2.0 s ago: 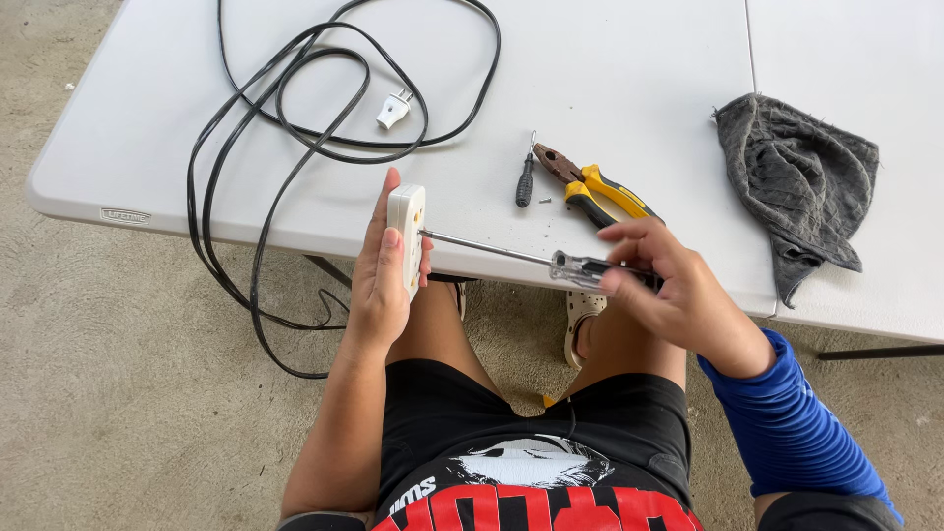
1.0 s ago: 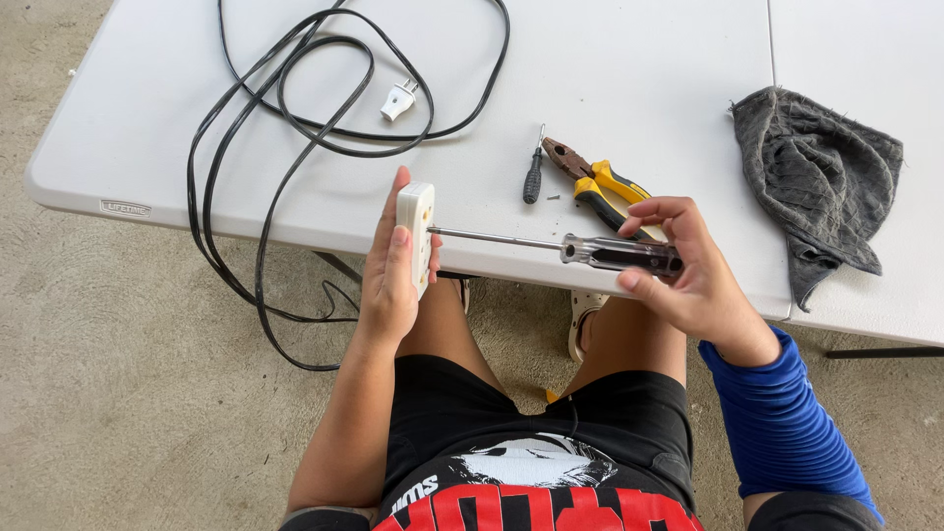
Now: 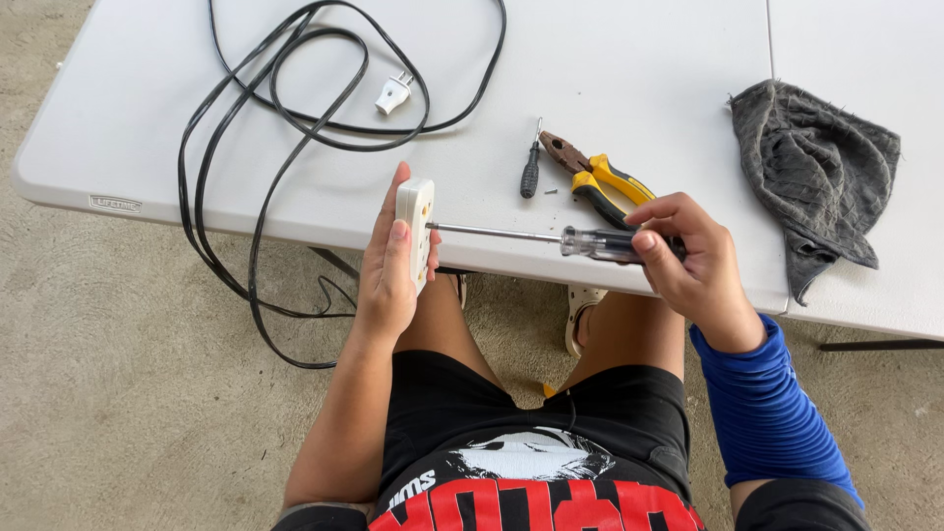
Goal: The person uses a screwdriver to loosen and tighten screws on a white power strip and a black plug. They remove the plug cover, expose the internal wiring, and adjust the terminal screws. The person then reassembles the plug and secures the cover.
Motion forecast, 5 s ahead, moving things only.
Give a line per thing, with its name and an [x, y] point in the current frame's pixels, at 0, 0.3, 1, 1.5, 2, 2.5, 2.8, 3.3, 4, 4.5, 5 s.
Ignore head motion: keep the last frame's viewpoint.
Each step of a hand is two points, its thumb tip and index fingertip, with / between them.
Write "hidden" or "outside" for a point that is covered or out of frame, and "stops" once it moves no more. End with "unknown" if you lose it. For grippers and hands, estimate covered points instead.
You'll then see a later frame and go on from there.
long screwdriver with clear and black handle: [562, 240] [562, 237] [557, 246] [548, 246] [546, 241] [549, 241] [552, 242] [541, 263] [533, 264] [529, 263] [544, 275]
left hand: [399, 223]/[404, 170] [398, 222]/[405, 169] [397, 227]/[401, 176] [392, 226]/[394, 173] [389, 223]/[392, 170] [388, 224]/[391, 172] [389, 224]/[394, 171] [393, 219]/[400, 168] [387, 221]/[397, 172] [380, 220]/[392, 169] [411, 232]/[419, 188]
right hand: [632, 234]/[635, 215] [630, 235]/[634, 215] [621, 236]/[637, 199] [601, 272]/[620, 210] [606, 271]/[623, 213] [611, 234]/[606, 225] [601, 249]/[607, 229] [580, 262]/[570, 274] [581, 299]/[581, 260] [571, 288]/[567, 268] [576, 277]/[565, 289]

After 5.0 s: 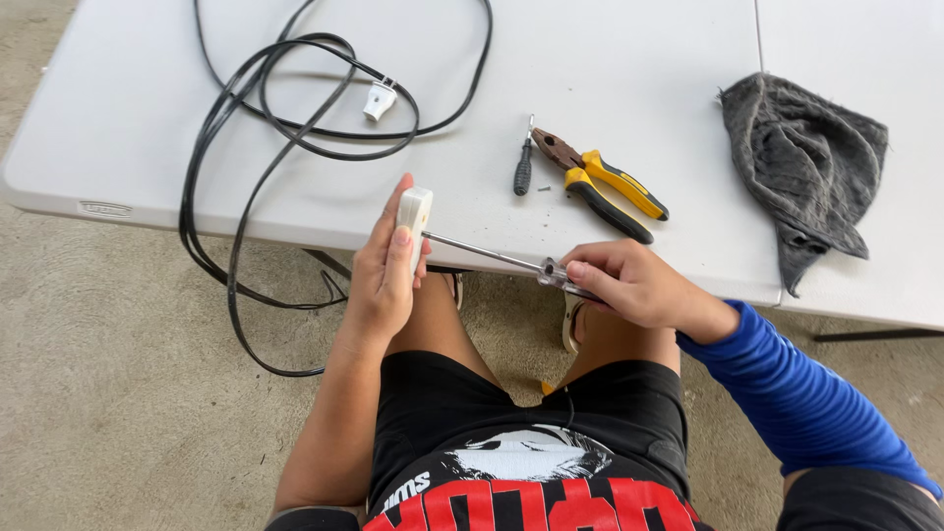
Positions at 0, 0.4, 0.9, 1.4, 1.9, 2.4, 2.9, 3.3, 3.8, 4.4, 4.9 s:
white power strip: [415, 233] [416, 229] [385, 229] [387, 239] [418, 245] [410, 236] [407, 238] [412, 239] [411, 241] [395, 234] [373, 231]
long screwdriver with clear and black handle: [537, 268] [548, 260] [558, 262] [623, 168] [529, 165] [504, 202] [462, 217] [467, 211] [452, 216] [464, 216] [524, 279]
small metal screw: [543, 187] [543, 187] [543, 187] [543, 187] [502, 215] [462, 243] [422, 270] [423, 262] [413, 257] [401, 253] [376, 252]
left hand: [402, 228]/[409, 183] [391, 221]/[398, 177] [362, 213]/[391, 190] [349, 212]/[411, 189] [386, 225]/[443, 209] [378, 225]/[417, 200] [372, 229]/[415, 212] [382, 231]/[420, 206] [381, 235]/[415, 208] [361, 226]/[404, 197] [337, 219]/[381, 201]
right hand: [569, 269]/[558, 281] [575, 281]/[577, 256] [592, 290]/[597, 259] [597, 217]/[606, 213] [552, 190]/[566, 186] [482, 254]/[486, 263] [439, 268]/[445, 276] [441, 257]/[445, 265] [428, 263]/[436, 266] [468, 275]/[479, 238] [566, 311]/[546, 262]

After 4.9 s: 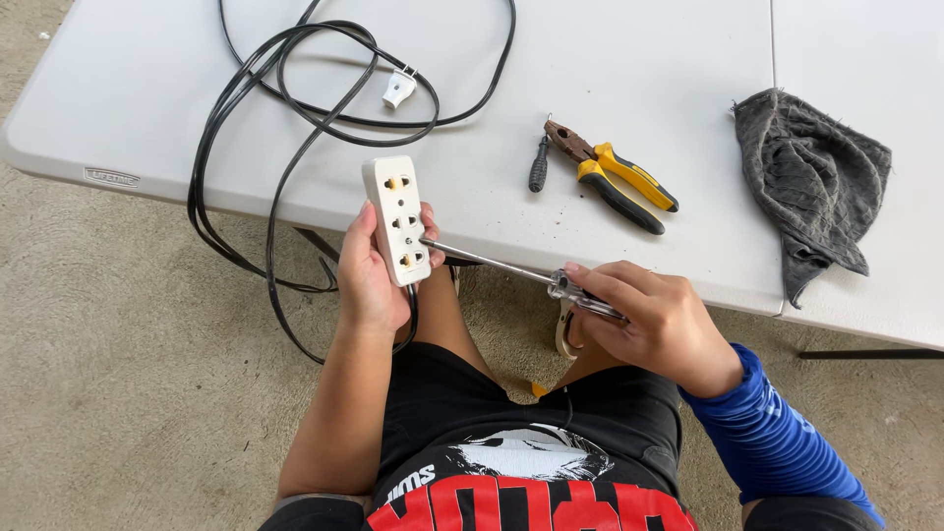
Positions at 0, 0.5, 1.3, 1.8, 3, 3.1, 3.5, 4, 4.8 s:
long screwdriver with clear and black handle: [546, 280] [543, 278] [549, 281] [547, 280] [535, 287] [535, 287] [542, 287] [551, 273] [544, 251]
left hand: [365, 205]/[409, 192] [372, 206]/[415, 190] [387, 206]/[416, 189] [381, 200]/[418, 185] [378, 203]/[417, 190] [382, 206]/[419, 193] [393, 210]/[416, 189] [394, 211]/[419, 187] [380, 210]/[403, 193]
right hand: [585, 316]/[571, 266] [581, 315]/[564, 266] [584, 317]/[571, 268] [585, 325]/[571, 270] [600, 325]/[547, 288] [601, 325]/[548, 287] [599, 332]/[556, 283] [600, 309]/[611, 247] [621, 256]/[639, 201]

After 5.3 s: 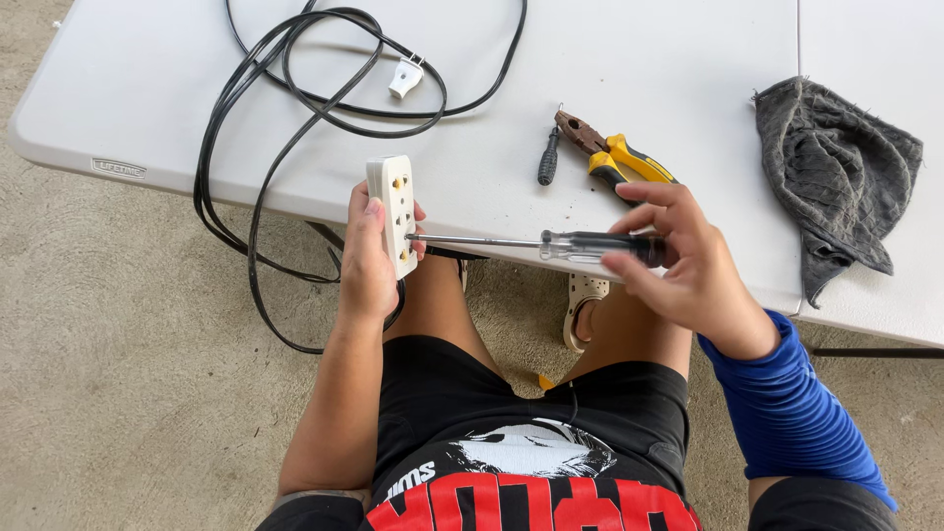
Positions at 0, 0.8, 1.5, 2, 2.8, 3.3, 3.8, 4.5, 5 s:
white power strip: [394, 217] [398, 217] [402, 218] [401, 221] [406, 219] [403, 221] [404, 223] [405, 216] [413, 219]
long screwdriver with clear and black handle: [541, 245] [544, 249] [542, 255] [543, 255] [547, 259] [543, 261] [539, 264] [531, 274] [535, 282]
left hand: [374, 203]/[398, 185] [380, 204]/[403, 186] [385, 206]/[405, 186] [385, 207]/[405, 188] [391, 209]/[411, 183] [387, 211]/[407, 184] [387, 210]/[410, 185] [389, 207]/[411, 178] [397, 210]/[417, 182]
right hand: [613, 252]/[624, 189] [611, 246]/[624, 191] [602, 273]/[609, 219] [599, 273]/[608, 221] [612, 278]/[613, 230] [602, 294]/[608, 241] [598, 301]/[598, 255] [574, 277]/[563, 271] [573, 283]/[557, 285]

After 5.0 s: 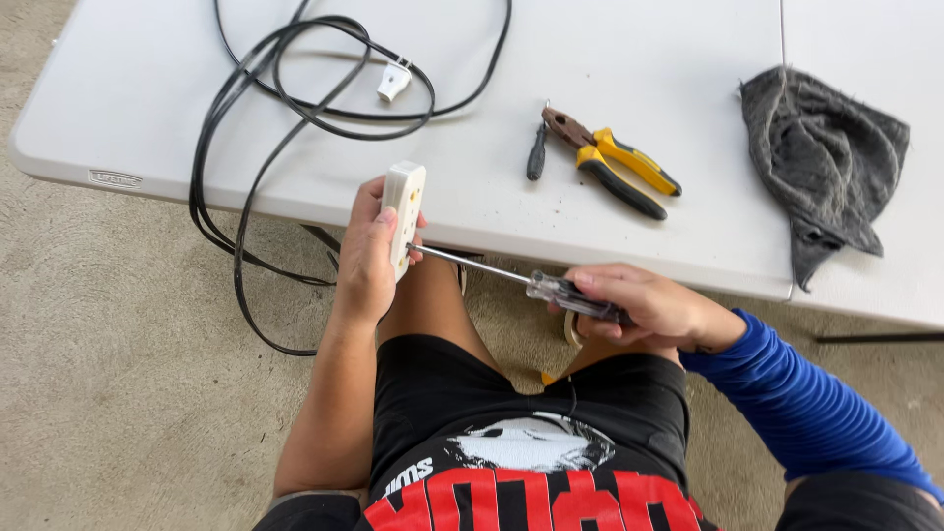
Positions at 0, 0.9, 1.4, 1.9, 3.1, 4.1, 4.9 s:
white power strip: [404, 221] [393, 220] [397, 219] [346, 203] [400, 172] outside outside
long screwdriver with clear and black handle: [527, 282] [516, 279] [517, 297] [673, 156] [661, 122] stops
round black plug with metal clamp: hidden hidden hidden hidden outside outside [409, 53]
long black electrical cord: [307, 118] [307, 118] [307, 118] [307, 118] [307, 118] outside outside
left hand: [387, 213]/[407, 184] [384, 207]/[408, 190] [386, 217]/[410, 185] [346, 196]/[349, 177] [407, 185]/[403, 183] outside/[326, 26] outside
right hand: [566, 281]/[551, 284] [549, 305]/[550, 269] [555, 289]/[541, 330] [708, 201]/[717, 184] [410, 26]/outside outside [431, 34]/[414, 17]

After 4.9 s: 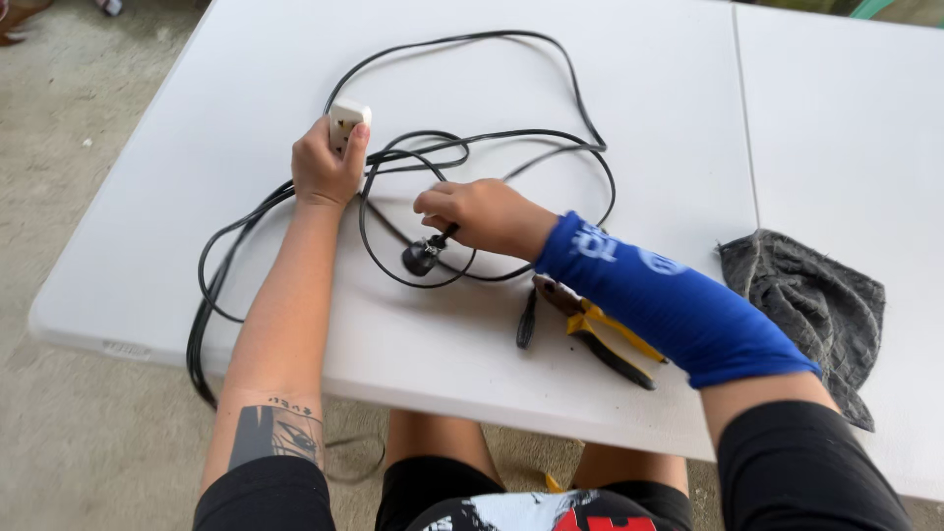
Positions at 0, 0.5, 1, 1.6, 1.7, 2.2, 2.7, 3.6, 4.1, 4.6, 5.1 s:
white power strip: [348, 130] [518, 214] [612, 312] stops
long screwdriver with clear and black handle: [667, 366] [667, 366] [667, 366] [667, 366] [667, 366] [667, 366] [667, 366] [667, 366] [681, 355] [823, 485] outside
white two-pin plug: hidden hidden hidden hidden hidden [747, 257] [558, 454] [437, 396] stops
round black plug with metal clamp: [422, 257] [501, 236] [594, 176] [591, 199] [608, 186] [665, 271] outside [566, 501] [521, 494] [525, 478] [502, 490]
long black electrical cord: [428, 159] [433, 277] [479, 260] [440, 381] [438, 401] [507, 411] stops
left hand: [365, 126]/[348, 140] [498, 146]/[501, 148] [381, 422]/[316, 381] outside [102, 237]/[115, 213] [188, 187]/[175, 155] [547, 426]/[550, 384] [587, 463]/[558, 417] [495, 419]/[531, 432] [492, 414]/[517, 416] [460, 434]/[486, 413]
right hand: [440, 222]/[424, 208] [525, 213]/[490, 154] [623, 178]/[606, 142] [608, 177]/[616, 144] [633, 170]/[648, 137] [694, 222]/[732, 216] [543, 438]/[564, 405] [620, 456]/[627, 449] [702, 401]/[726, 387] outside/[760, 472] outside

